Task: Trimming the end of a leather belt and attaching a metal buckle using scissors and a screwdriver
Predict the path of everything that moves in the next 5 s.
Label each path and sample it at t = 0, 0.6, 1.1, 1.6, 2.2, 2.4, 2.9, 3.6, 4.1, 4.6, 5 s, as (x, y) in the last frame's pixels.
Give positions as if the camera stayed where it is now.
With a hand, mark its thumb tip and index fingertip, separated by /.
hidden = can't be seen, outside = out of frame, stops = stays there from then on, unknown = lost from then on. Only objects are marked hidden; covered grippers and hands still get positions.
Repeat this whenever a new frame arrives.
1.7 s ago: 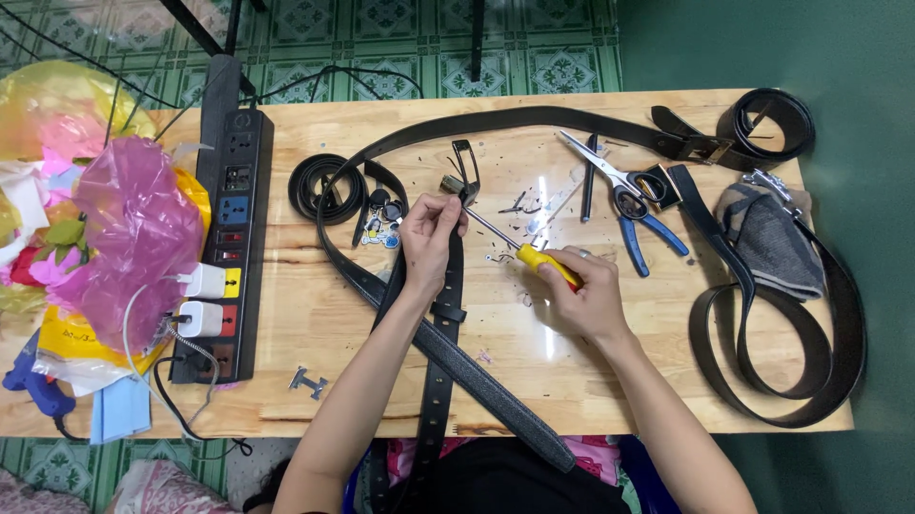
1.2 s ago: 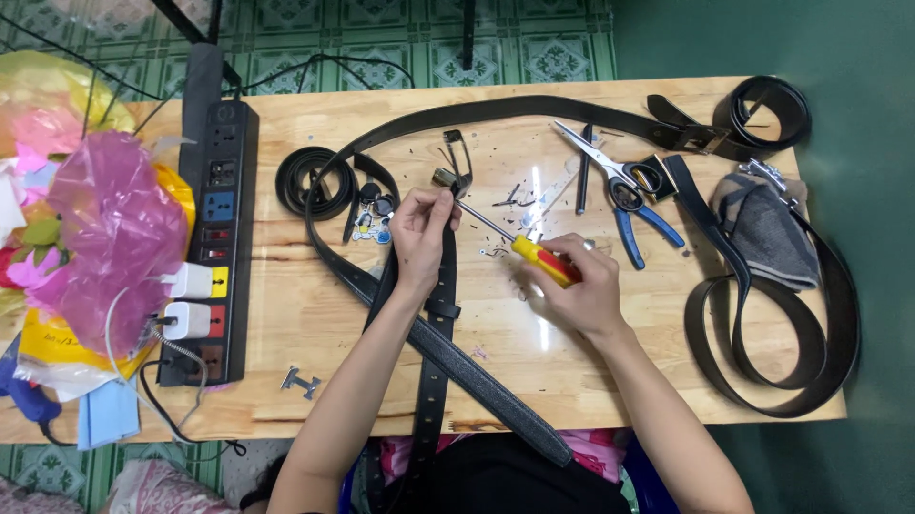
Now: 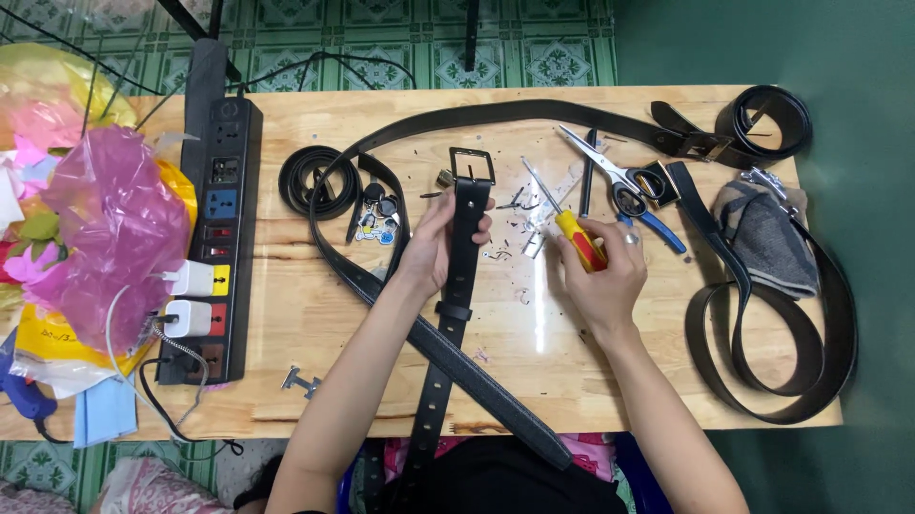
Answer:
black leather belt with punched holes and pin buckle: (453, 310) (460, 314) (467, 320) (472, 321) stops
left hand: (453, 195)/(465, 188) (463, 208)/(483, 194) (512, 253)/(530, 224) (520, 252)/(544, 231) (515, 243)/(540, 234) (518, 237)/(540, 213) (513, 240)/(540, 225) stops
right hand: (563, 235)/(577, 221) (564, 240)/(580, 227) (550, 257)/(570, 227) (559, 257)/(573, 223) stops

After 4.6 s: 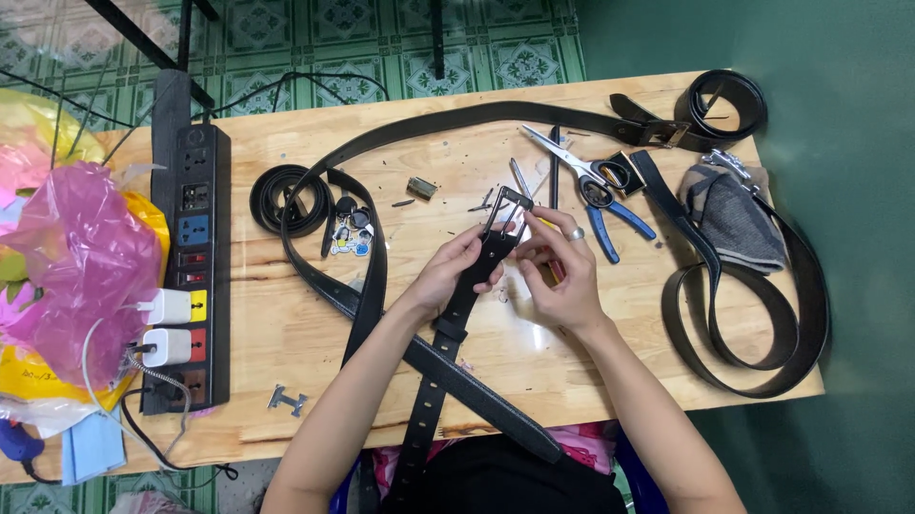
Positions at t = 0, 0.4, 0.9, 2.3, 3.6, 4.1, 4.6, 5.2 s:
left hand: (484, 237)/(511, 224) (482, 239)/(507, 223) (476, 239)/(506, 218) (478, 237)/(501, 217) (480, 237)/(494, 203) (484, 248)/(496, 197) (489, 255)/(508, 209) (504, 268)/(530, 227)
right hand: (524, 259)/(527, 215) (526, 260)/(529, 215) (524, 263)/(525, 219) (517, 267)/(516, 226) (517, 265)/(513, 227) (527, 256)/(545, 204) (530, 250)/(556, 200) (543, 236)/(540, 237)

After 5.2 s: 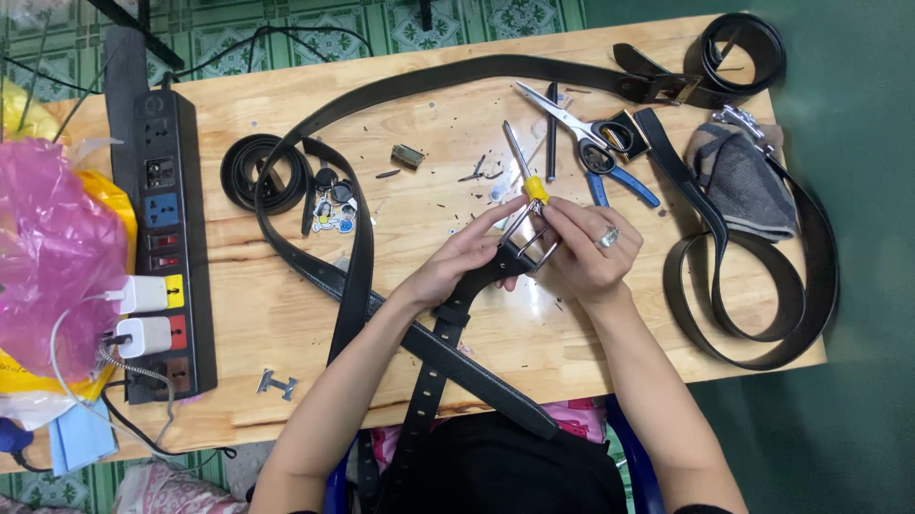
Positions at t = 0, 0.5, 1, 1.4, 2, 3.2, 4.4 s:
black leather belt with punched holes and pin buckle: (452, 314) (451, 317) (446, 321) (443, 319) (428, 300) stops
small brass-colored metal buckle clamp: (407, 156) (407, 156) (407, 156) (407, 156) (407, 156) hidden (501, 222)
left hand: (497, 247)/(526, 200) (496, 251)/(525, 204) (499, 268)/(518, 197) (494, 236)/(496, 192) (447, 197)/(433, 164) (416, 192)/(423, 170) (489, 234)/(491, 207)
right hand: (539, 211)/(536, 212) (536, 218)/(533, 214) (523, 225)/(524, 224) (542, 204)/(544, 185) (530, 212)/(525, 195) (567, 202)/(591, 168) (507, 229)/(515, 229)

